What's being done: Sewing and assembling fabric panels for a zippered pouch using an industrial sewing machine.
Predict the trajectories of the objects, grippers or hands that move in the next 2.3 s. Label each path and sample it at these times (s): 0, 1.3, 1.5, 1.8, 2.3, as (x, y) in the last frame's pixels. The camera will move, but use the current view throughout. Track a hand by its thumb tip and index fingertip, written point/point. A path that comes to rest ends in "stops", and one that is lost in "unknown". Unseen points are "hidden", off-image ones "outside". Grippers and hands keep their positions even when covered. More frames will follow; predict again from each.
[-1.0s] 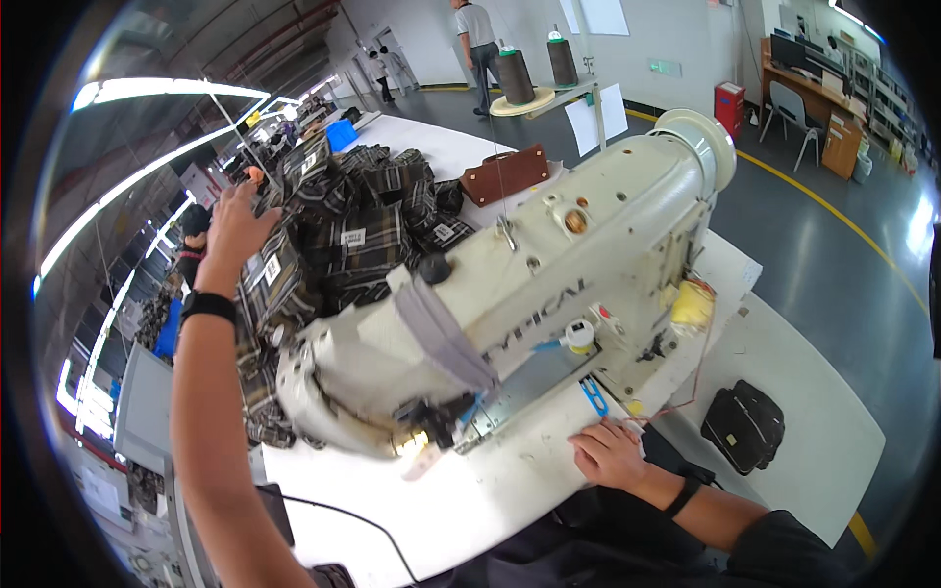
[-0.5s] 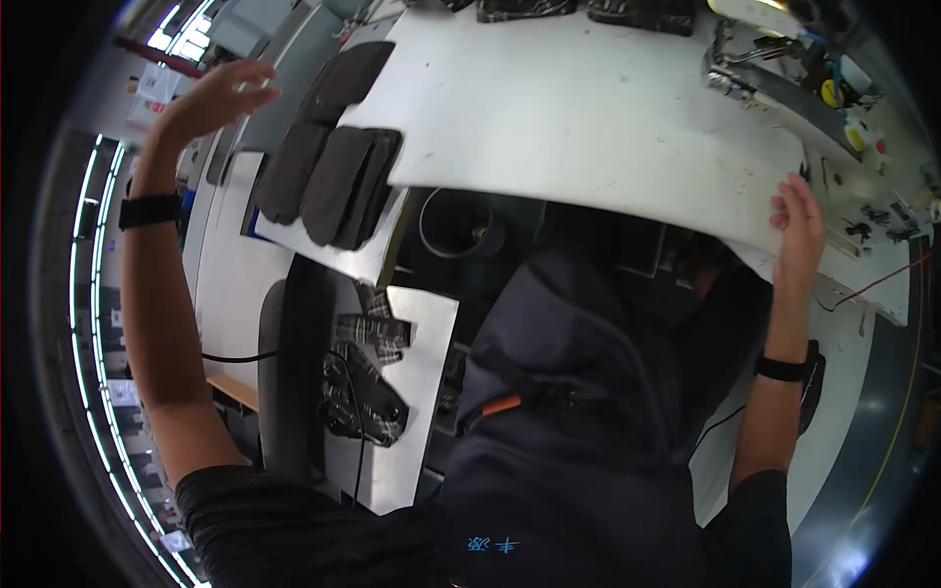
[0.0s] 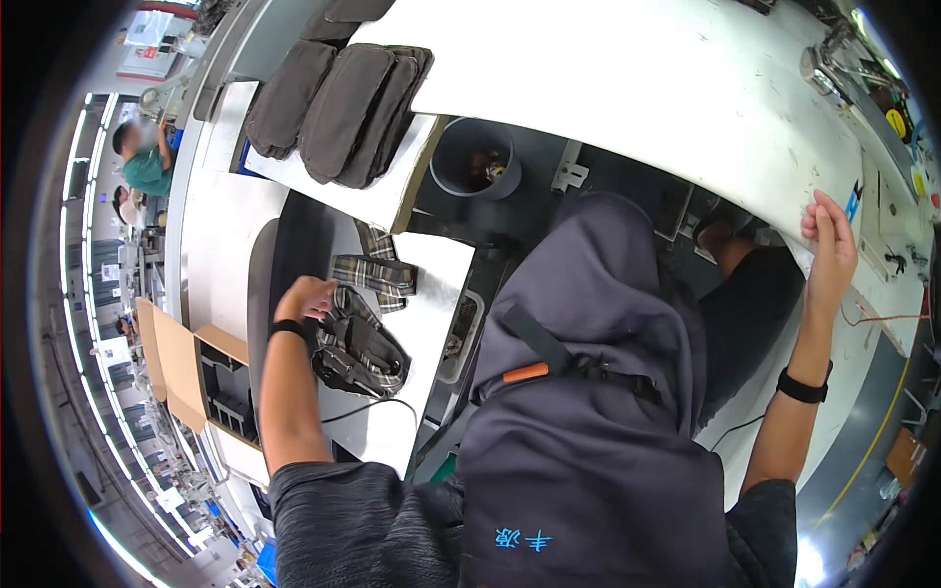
plaid fabric loop with zipper: (373, 275) (282, 151) (622, 110) (670, 152) (644, 152)
left hand: (326, 285)/(323, 299) (253, 207)/(273, 162) (511, 122)/(566, 98) (610, 134)/(647, 142) (591, 134)/(598, 115)
right hand: (814, 203)/(809, 188) (769, 225)/(755, 207) (686, 201)/(655, 170) (717, 182)/(686, 155) (732, 185)/(714, 177)

